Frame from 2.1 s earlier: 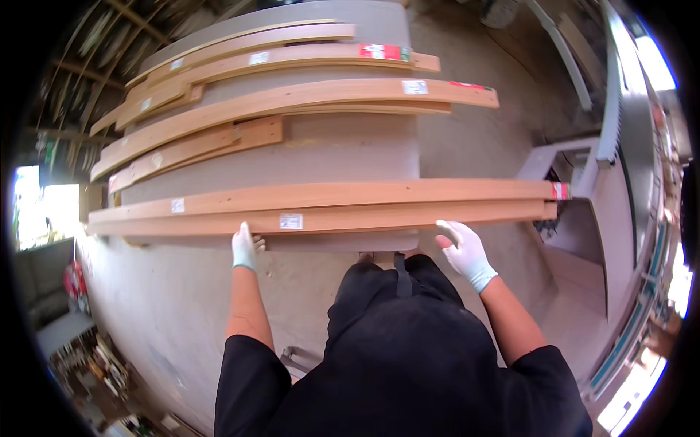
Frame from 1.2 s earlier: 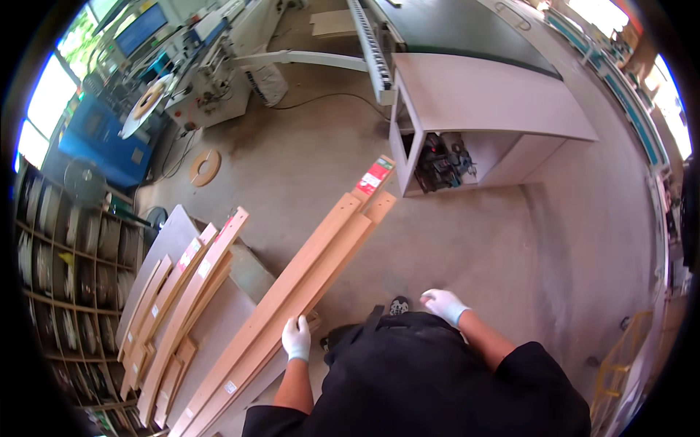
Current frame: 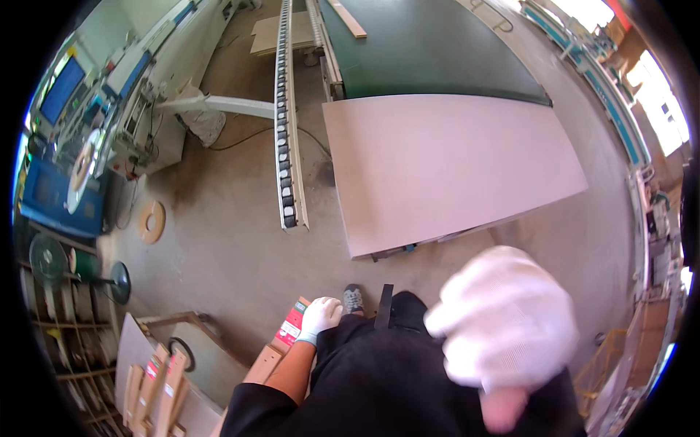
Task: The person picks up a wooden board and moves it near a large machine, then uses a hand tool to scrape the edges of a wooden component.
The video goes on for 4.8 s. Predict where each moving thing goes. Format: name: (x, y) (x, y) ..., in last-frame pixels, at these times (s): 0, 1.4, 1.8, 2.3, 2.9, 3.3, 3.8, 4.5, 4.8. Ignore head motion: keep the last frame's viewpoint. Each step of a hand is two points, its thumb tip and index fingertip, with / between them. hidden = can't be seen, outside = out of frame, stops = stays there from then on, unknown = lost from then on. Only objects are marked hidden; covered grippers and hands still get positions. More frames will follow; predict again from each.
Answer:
long wooden board with white label: (346, 16) (346, 16) (373, 40) (386, 81) (429, 309) (404, 405) outside outside outside
left hand: (340, 304)/(338, 302) (359, 330)/(361, 332) (395, 352)/(396, 353) (383, 340)/(385, 339) (395, 387)/(394, 379) outside outside outside outside
right hand: (508, 423)/(462, 360) (419, 171)/(416, 172) (395, 126)/(391, 128) (396, 212)/(394, 219) (386, 372)/(380, 368) (378, 269)/(367, 248) (326, 412)/(327, 388) (338, 345)/(345, 337) (295, 379)/(298, 372)

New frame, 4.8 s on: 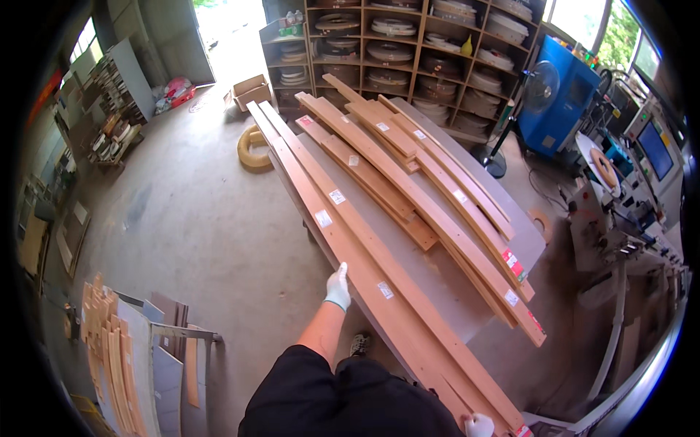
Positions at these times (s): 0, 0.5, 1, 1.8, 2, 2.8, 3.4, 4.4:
long wooden board with white label: (361, 282) (384, 272) (421, 303) (463, 379) (470, 391) (493, 406) (508, 415) (494, 407)
long wooden board with red sticker: (377, 253) (377, 253) (377, 253) (377, 253) (377, 253) (377, 253) (436, 373) (450, 373)
long wooden board with two end holes: (375, 250) (375, 250) (375, 250) (375, 250) (375, 250) (375, 250) (425, 370) (465, 383)
long wooden board with white label: (388, 295) (388, 295) (388, 295) (388, 295) (388, 295) (388, 295) (391, 377) (384, 368)
left hand: (344, 261)/(351, 267) (356, 269)/(362, 279) (329, 237)/(329, 251) (407, 354)/(437, 337) (424, 364)/(458, 349) (427, 374)/(463, 361) (441, 392)/(471, 381) (432, 390)/(466, 374)
right hand: (466, 417)/(470, 420) (406, 355)/(425, 322) (418, 370)/(435, 352) outside outside outside (512, 436)/(509, 433) (506, 419)/(493, 414)

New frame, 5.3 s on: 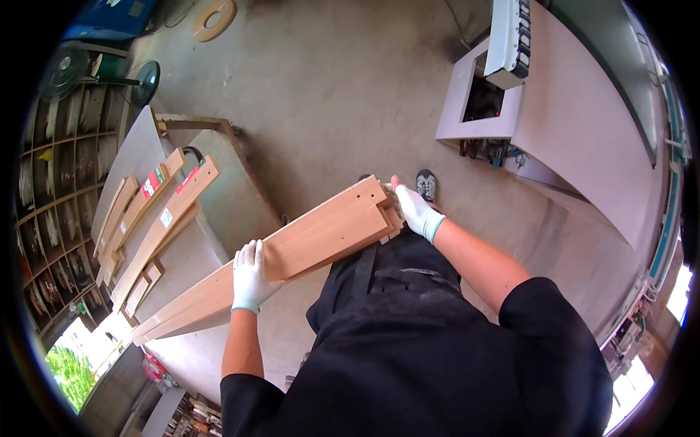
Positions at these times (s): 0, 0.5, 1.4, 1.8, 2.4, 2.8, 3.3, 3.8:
long wooden board with white label: (282, 263) (229, 290) stops
long wooden board with red sticker: (270, 245) (257, 286) stops
long wooden board with two end holes: (272, 247) (247, 286) stops
left hand: (280, 276)/(257, 238) (337, 190)/(327, 192) (462, 166)/(461, 148) (514, 134)/(495, 95) (526, 141)/(508, 105) (509, 207)/(490, 201) (486, 251)/(477, 249) (446, 261)/(441, 256)
right hand: (392, 176)/(378, 184) (449, 209)/(450, 209) (501, 258)/(495, 259) (497, 252)/(492, 252) (576, 200)/(583, 193) (579, 171)/(584, 156) (574, 144)/(577, 133) (548, 122)/(544, 107)

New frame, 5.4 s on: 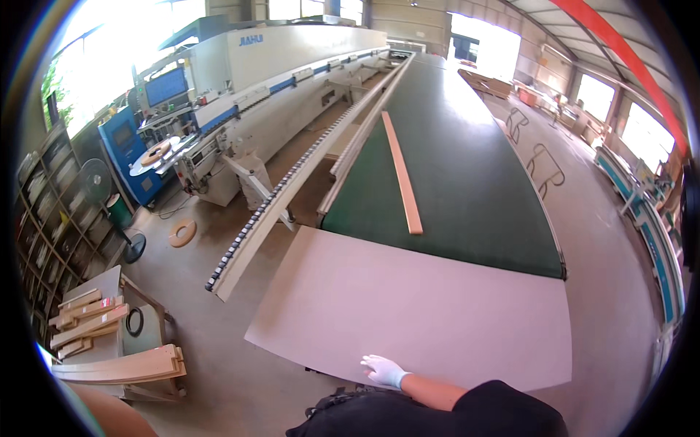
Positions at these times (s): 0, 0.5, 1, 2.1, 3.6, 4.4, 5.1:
shorter plain wooden board: (400, 169) (400, 169) (371, 217) (133, 421) (71, 376) (108, 380) (107, 381)
right hand: (367, 371)/(362, 360) (433, 303)/(431, 297) (417, 296)/(416, 295) (264, 374)/(269, 364) (128, 391)/(132, 378) (258, 423)/(273, 421) outside

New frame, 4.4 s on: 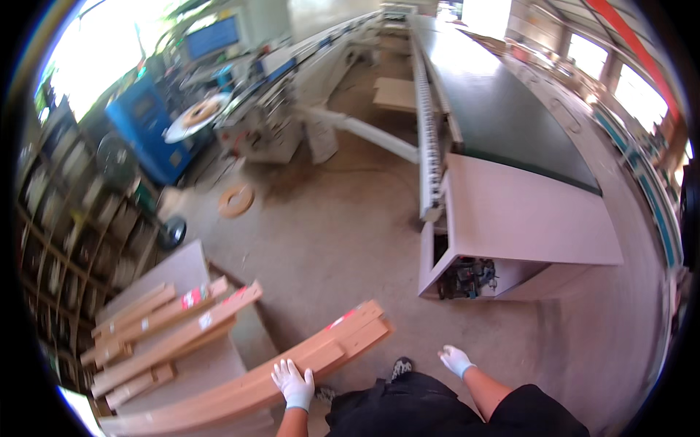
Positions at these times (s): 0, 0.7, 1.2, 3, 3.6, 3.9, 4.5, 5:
left hand: (313, 367)/(292, 356) (367, 307)/(358, 315) (375, 306)/(371, 323) (322, 324)/(325, 331) (323, 281)/(322, 285) (342, 313)/(337, 311) (377, 344)/(371, 334) (378, 336)/(368, 321)
right hand: (439, 351)/(446, 344) (470, 364)/(469, 367) (470, 249)/(467, 252) (399, 203)/(401, 200) (383, 223)/(382, 221) (385, 222)/(383, 222) (415, 216)/(414, 215) (429, 227)/(423, 212)

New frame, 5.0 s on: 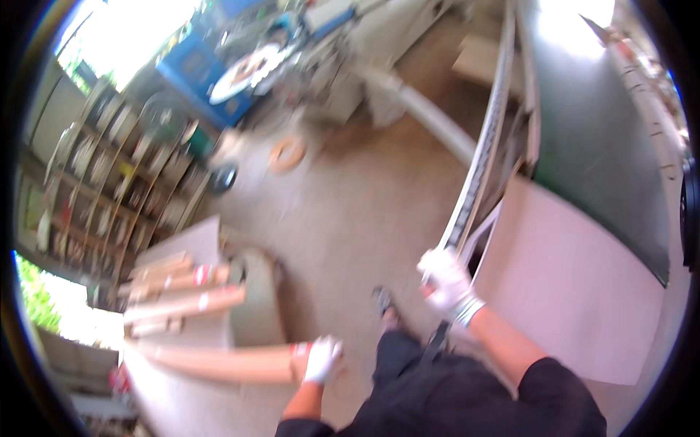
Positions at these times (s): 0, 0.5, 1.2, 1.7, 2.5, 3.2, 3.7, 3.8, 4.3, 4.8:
long wooden board with white label: hidden (309, 371) (309, 371) (309, 371) (318, 382) (318, 380) (287, 378) (285, 377) (274, 381) (337, 373)
shorter plain wooden board: (213, 368) (213, 368) (213, 368) (213, 368) (243, 378) (249, 374) (246, 372) (243, 372) (229, 378) hidden
long wooden board with red sticker: (223, 357) (223, 357) (223, 357) (223, 357) (223, 357) (279, 363) (278, 362) (278, 362) (278, 362) hidden
long wooden board with two end holes: (224, 356) (224, 356) (224, 356) (224, 356) (224, 356) (278, 355) stops
long wooden board with white label: hidden hidden hidden hidden (326, 390) (319, 384) (287, 381) (286, 381) hidden hidden
left hand: (346, 359)/(341, 343) (368, 392)/(361, 388) (389, 356)/(384, 347) (343, 372)/(354, 365) (322, 391)/(335, 378) (334, 397)/(323, 379) (320, 383)/(322, 370) (319, 382)/(321, 370) (323, 382)/(320, 367) (323, 374)/(321, 363)
right hand: (428, 287)/(426, 268) (496, 340)/(501, 314) (495, 333)/(501, 315) (472, 376)/(479, 362) (356, 363)/(363, 337) (355, 356)/(343, 327) (371, 375)/(374, 365) (376, 382)/(377, 371) (435, 380)/(440, 372) (454, 363)/(460, 356)

